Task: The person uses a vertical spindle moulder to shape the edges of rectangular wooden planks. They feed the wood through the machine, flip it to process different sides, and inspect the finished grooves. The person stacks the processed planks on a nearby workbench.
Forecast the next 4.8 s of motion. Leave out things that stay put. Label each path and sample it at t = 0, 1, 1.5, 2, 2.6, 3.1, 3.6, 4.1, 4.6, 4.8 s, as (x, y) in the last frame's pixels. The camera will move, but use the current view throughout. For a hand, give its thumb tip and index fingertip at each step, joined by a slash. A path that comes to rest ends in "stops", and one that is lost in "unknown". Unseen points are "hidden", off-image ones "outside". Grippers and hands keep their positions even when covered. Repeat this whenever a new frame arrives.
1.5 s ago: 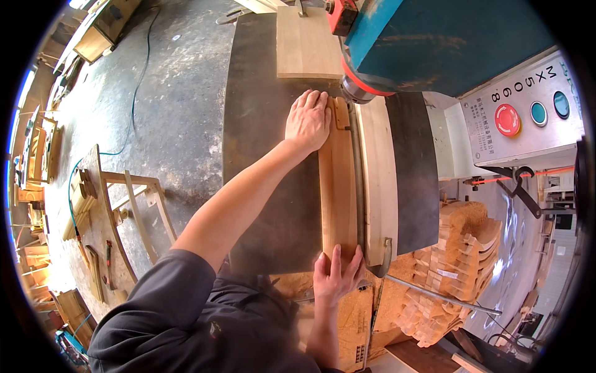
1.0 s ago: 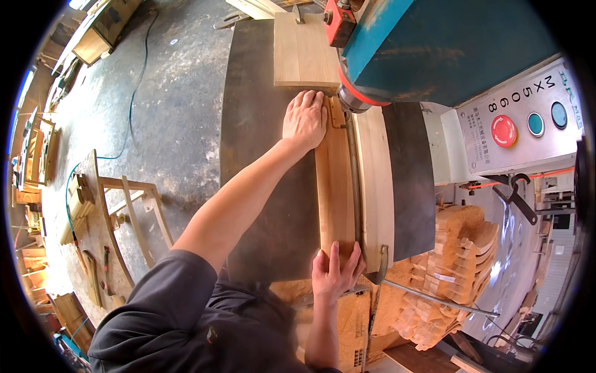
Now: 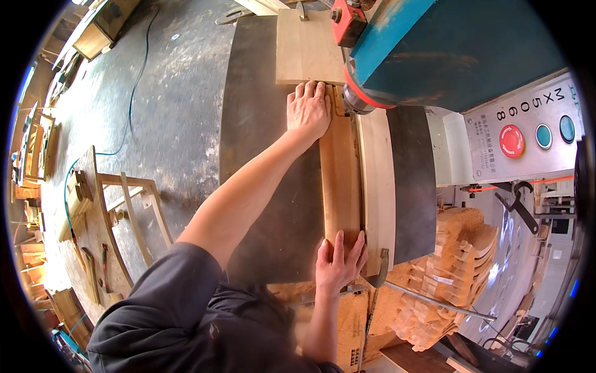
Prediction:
curved wooden plank with notched end: (341, 170) (341, 181) (343, 189) (343, 196) (339, 170) (339, 168) (341, 169) (342, 175) (343, 183) (344, 184)
left hand: (327, 97)/(321, 84) (328, 107)/(323, 92) (331, 113)/(327, 99) (330, 120)/(326, 105) (323, 100)/(318, 84) (324, 97)/(319, 81) (328, 99)/(324, 83) (331, 104)/(327, 88) (333, 111)/(329, 95) (332, 112)/(327, 95)
right hand: (328, 242)/(341, 232) (330, 254)/(341, 242) (329, 259)/(342, 250) (329, 265)/(341, 258) (329, 244)/(341, 235) (330, 240)/(341, 231) (330, 243)/(342, 233) (330, 248)/(342, 239) (331, 255)/(342, 246) (331, 256)/(341, 247)

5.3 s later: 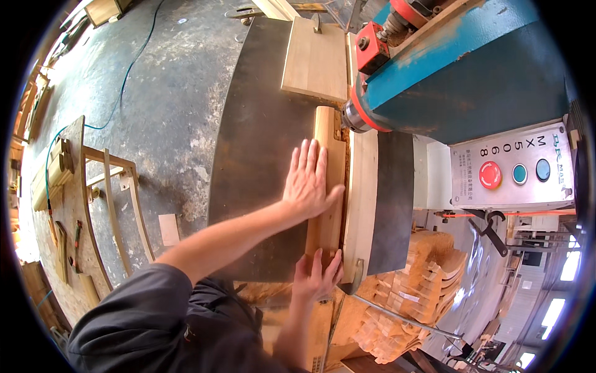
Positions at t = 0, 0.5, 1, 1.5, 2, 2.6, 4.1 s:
curved wooden plank with notched end: (328, 190) (329, 182) (331, 179) (325, 186) (324, 192) (317, 200) (237, 284)
right hand: (309, 256)/(320, 249) (310, 249)/(321, 242) (310, 244)/(321, 238) (306, 253)/(318, 246) (299, 259)/(312, 253) (291, 264)/(305, 256) (295, 338)/(300, 340)

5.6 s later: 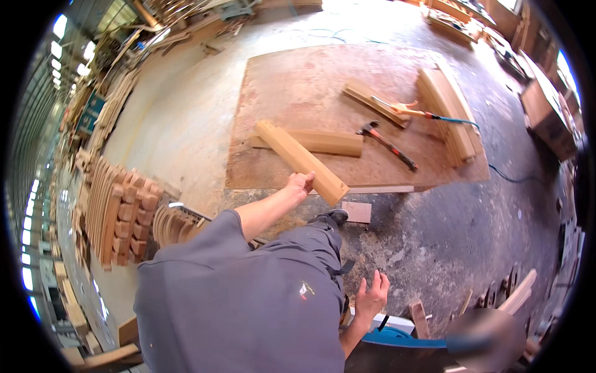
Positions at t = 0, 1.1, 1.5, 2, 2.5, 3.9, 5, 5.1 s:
curved wooden plank with notched end: (300, 160) (293, 154) (291, 125) (291, 125) (291, 125) hidden hidden hidden
plain curved wooden plank: (445, 114) (445, 114) (445, 114) (440, 109) (442, 177) (399, 346) (406, 337) (406, 336)
orange air blow gun with blue hose: (402, 109) (402, 109) (402, 109) (395, 112) (377, 97) (366, 103) (467, 327) (457, 339)
left hand: (313, 173)/(310, 169) (285, 156)/(282, 158) (280, 147)/(278, 144) (396, 124)/(399, 112) (387, 103)/(386, 95) (380, 107)/(374, 107) (460, 333)/(466, 313) (451, 346)/(460, 326)
right hand: (364, 281)/(377, 271) (377, 228)/(384, 216) (449, 174)/(460, 161) (450, 161)/(466, 145) (425, 249)/(447, 237) (338, 354)/outside (355, 343)/(363, 361) (354, 342)/(362, 360)

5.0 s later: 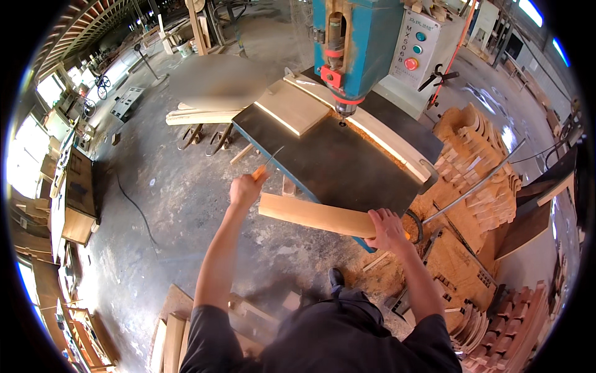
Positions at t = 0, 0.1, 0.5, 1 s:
orange air blow gun with blue hose: (258, 174) (273, 166) (317, 192) (248, 240)
left hand: (268, 175)/(253, 187) (282, 164)/(265, 175) (325, 195)/(301, 197) (259, 243)/(247, 246)

